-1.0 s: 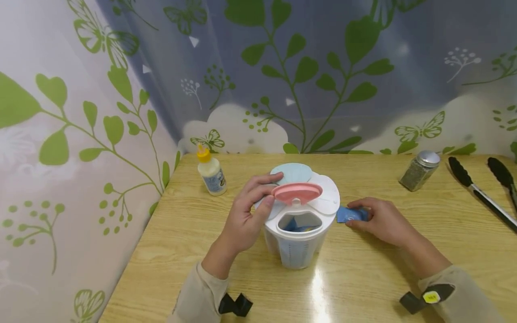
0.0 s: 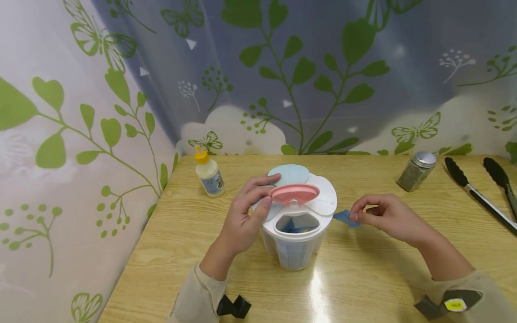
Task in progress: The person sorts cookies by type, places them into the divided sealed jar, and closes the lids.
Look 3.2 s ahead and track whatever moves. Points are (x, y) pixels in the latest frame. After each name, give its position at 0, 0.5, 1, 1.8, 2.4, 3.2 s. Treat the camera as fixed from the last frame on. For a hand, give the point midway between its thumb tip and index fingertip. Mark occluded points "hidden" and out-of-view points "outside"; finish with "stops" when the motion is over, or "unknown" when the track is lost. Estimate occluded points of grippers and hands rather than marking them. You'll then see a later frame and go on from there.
small blue cookie packet: (347, 218) (355, 214) (351, 210) (303, 219) (291, 225) hidden
pink flip lid of the divided jar: (294, 193) (294, 193) (294, 193) (294, 193) (294, 193) (296, 221)
right hand: (349, 212) (362, 208) (361, 203) (316, 218) (318, 198) (311, 196)

